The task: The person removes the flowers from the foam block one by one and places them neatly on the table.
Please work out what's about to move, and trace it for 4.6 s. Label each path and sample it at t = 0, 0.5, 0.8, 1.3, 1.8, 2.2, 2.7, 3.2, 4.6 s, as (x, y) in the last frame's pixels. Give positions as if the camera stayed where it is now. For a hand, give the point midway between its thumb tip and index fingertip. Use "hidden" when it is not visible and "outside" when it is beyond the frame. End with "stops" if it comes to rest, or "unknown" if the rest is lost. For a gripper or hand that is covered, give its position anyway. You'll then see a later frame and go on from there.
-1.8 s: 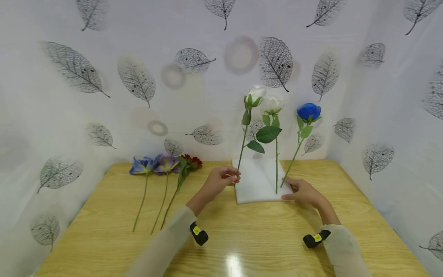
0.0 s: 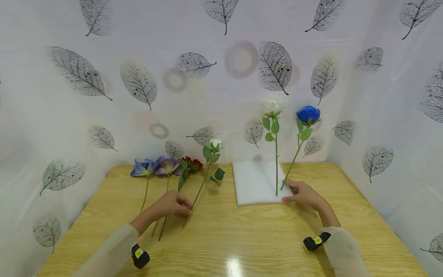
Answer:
small white rose with dark green leaves: (206, 176) (200, 184) (199, 187) (194, 189) (194, 189) (195, 190) stops
left hand: (191, 211) (185, 220) (186, 219) (179, 223) (180, 221) (180, 220) (180, 220) (180, 220) (235, 182)

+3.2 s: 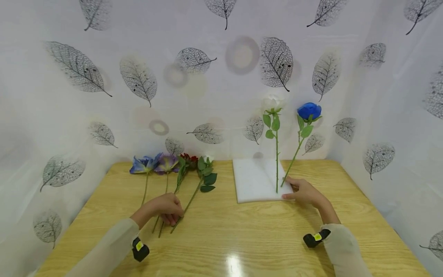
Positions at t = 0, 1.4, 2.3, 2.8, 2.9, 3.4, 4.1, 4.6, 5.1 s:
left hand: (180, 217) (236, 179) (271, 182) (277, 184) stops

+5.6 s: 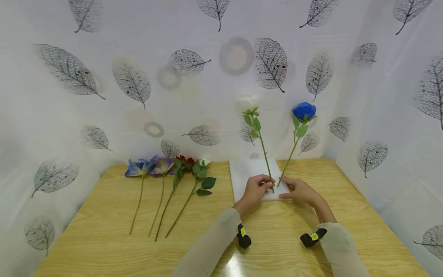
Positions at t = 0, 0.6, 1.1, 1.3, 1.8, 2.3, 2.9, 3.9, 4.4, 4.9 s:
large white rose with light green leaves: (261, 139) (264, 138) (258, 132) (256, 131) (246, 127) (241, 134) (227, 157) (210, 180) (210, 185) (209, 190)
left hand: (274, 183) (272, 182) (261, 178) (256, 177) (238, 177) (221, 184) (201, 200) (188, 217) (189, 221) (190, 223)

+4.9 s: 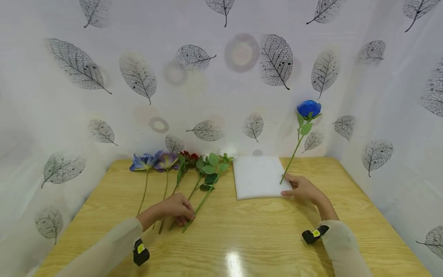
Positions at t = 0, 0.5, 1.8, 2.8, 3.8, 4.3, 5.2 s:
left hand: (194, 218) (191, 217) (194, 218) (237, 189) (282, 166) (287, 169) (286, 172)

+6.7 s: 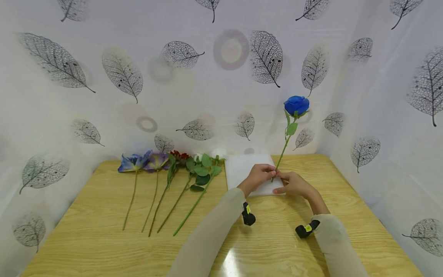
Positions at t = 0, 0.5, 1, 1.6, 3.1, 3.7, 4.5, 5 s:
blue rose: (289, 136) (284, 134) (282, 133) (278, 131) (252, 127) (227, 128) (171, 131) (138, 140)
left hand: (278, 172) (276, 171) (275, 169) (271, 166) (235, 167) (210, 167) (160, 172) (129, 180)

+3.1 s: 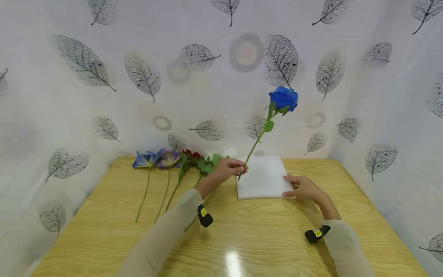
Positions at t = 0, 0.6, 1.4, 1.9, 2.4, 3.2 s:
blue rose: (264, 129) (239, 129) (185, 130) (154, 137) (140, 145) (130, 152)
left hand: (246, 168) (222, 167) (173, 169) (143, 176) (126, 183) (118, 188)

